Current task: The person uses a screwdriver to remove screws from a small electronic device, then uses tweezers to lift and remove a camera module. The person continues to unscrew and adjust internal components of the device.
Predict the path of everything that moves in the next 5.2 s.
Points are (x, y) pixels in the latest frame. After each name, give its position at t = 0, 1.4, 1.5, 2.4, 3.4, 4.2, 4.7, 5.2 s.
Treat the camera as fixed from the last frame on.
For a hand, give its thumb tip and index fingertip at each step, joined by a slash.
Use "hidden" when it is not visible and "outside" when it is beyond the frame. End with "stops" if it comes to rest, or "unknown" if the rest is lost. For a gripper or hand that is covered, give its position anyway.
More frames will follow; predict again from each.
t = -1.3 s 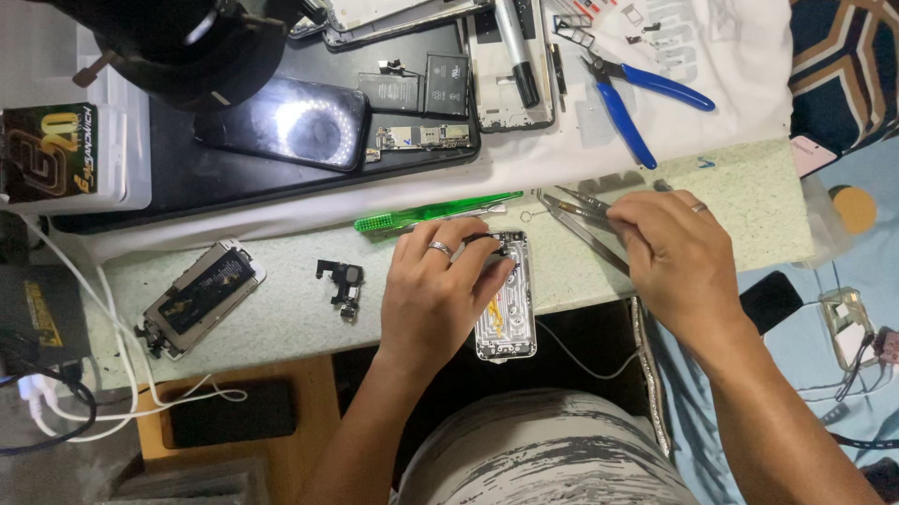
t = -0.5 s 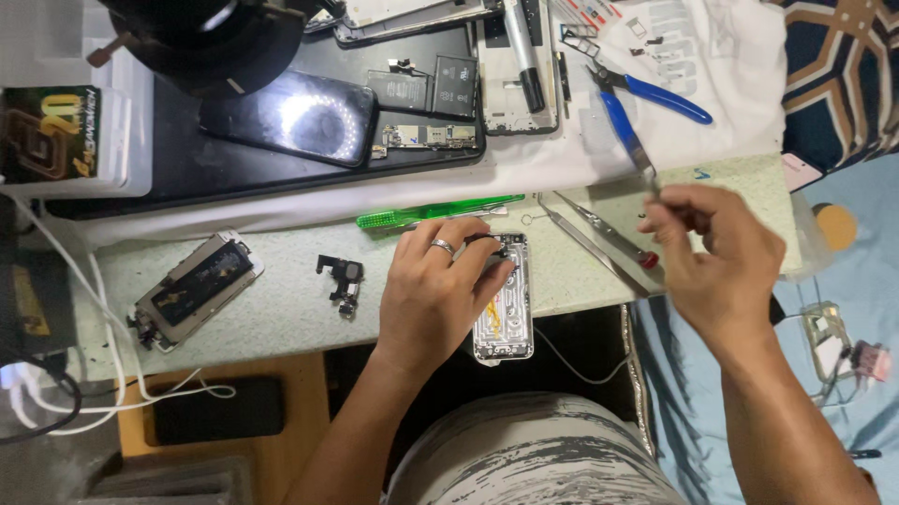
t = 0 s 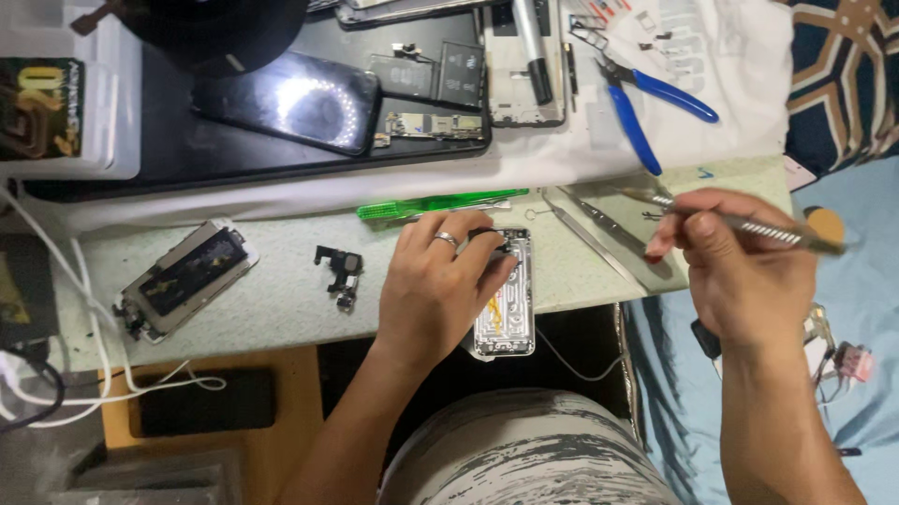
silver metal precision knife tool: (733, 222) (614, 251) (614, 251) (595, 245) (594, 197) (614, 241) (604, 262) (570, 298)
right hand: (694, 223)/(685, 208) (569, 240)/(570, 229) (570, 239)/(570, 231) (552, 243)/(554, 230) (556, 226)/(540, 211) (556, 242)/(561, 228) (547, 248)/(557, 234) (531, 262)/(544, 254)

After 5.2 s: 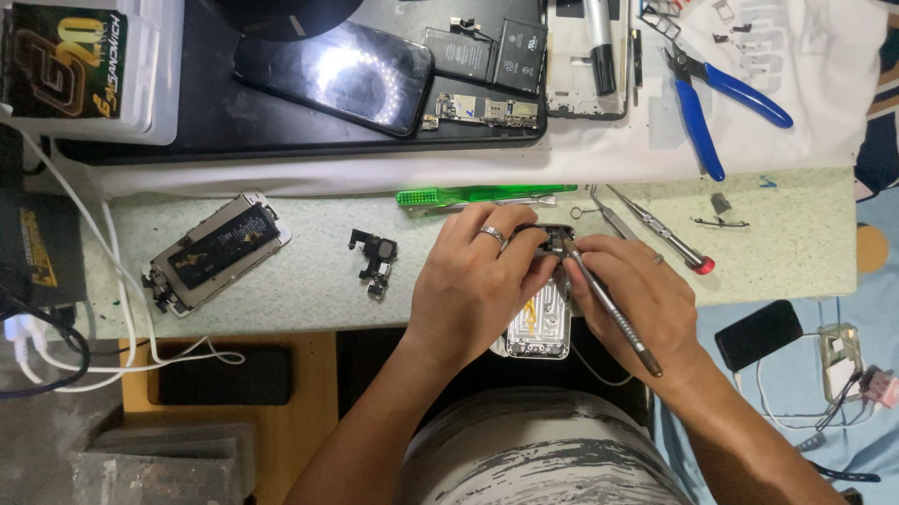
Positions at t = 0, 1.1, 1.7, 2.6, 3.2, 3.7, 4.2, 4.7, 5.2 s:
silver metal precision knife tool: (608, 303) (665, 225) (664, 239) (623, 173) (591, 261) (662, 269) (648, 274) (633, 286) (653, 230)
right hand: (568, 261)/(585, 254) (600, 234)/(598, 223) (597, 235)/(600, 226) (574, 217)/(578, 209) (581, 259)/(560, 232) (605, 250)/(612, 234) (592, 247)/(601, 238) (581, 254)/(593, 242) (594, 238)/(592, 225)

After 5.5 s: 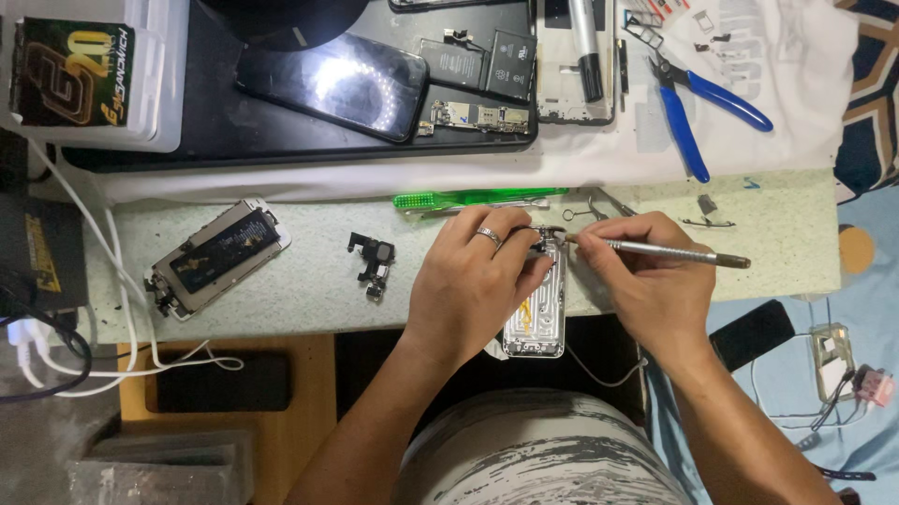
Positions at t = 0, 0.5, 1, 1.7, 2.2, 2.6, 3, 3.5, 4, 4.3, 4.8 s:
silver metal precision knife tool: (650, 250) (644, 264) (590, 299) (665, 245) (649, 253) (652, 218) (626, 184) (614, 244) (648, 227) (651, 228) (622, 211)
right hand: (587, 238)/(596, 233) (579, 242)/(591, 233) (553, 259)/(568, 251) (595, 237)/(602, 229) (583, 241)/(592, 233) (581, 226)/(589, 228) (570, 218)/(575, 213) (576, 249)/(567, 225) (582, 231)/(591, 223) (583, 229)/(592, 222) (567, 229)/(579, 218)

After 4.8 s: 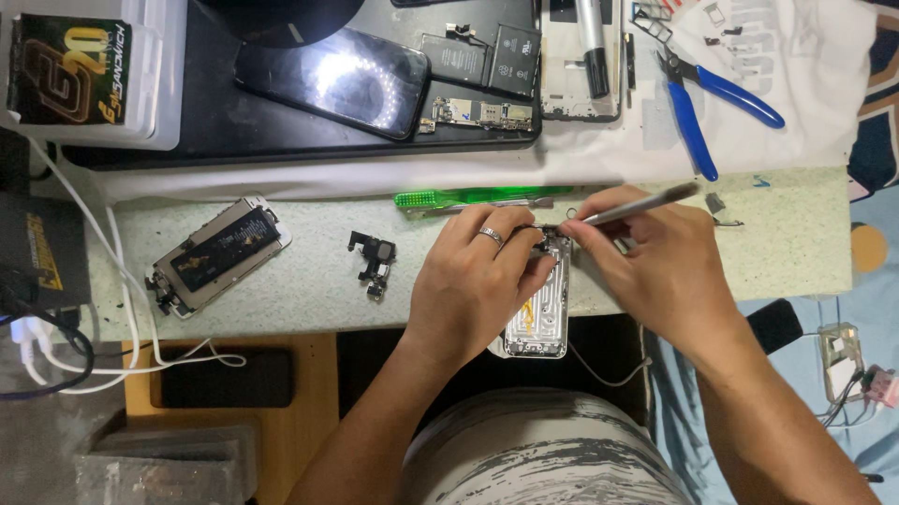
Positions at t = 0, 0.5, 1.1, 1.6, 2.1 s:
silver metal precision knife tool: (628, 209) (669, 234) (654, 233) (651, 229) (649, 208)
right hand: (571, 227)/(584, 215) (604, 228)/(599, 214) (592, 227)/(596, 226) (590, 222)/(594, 223) (585, 213)/(594, 216)

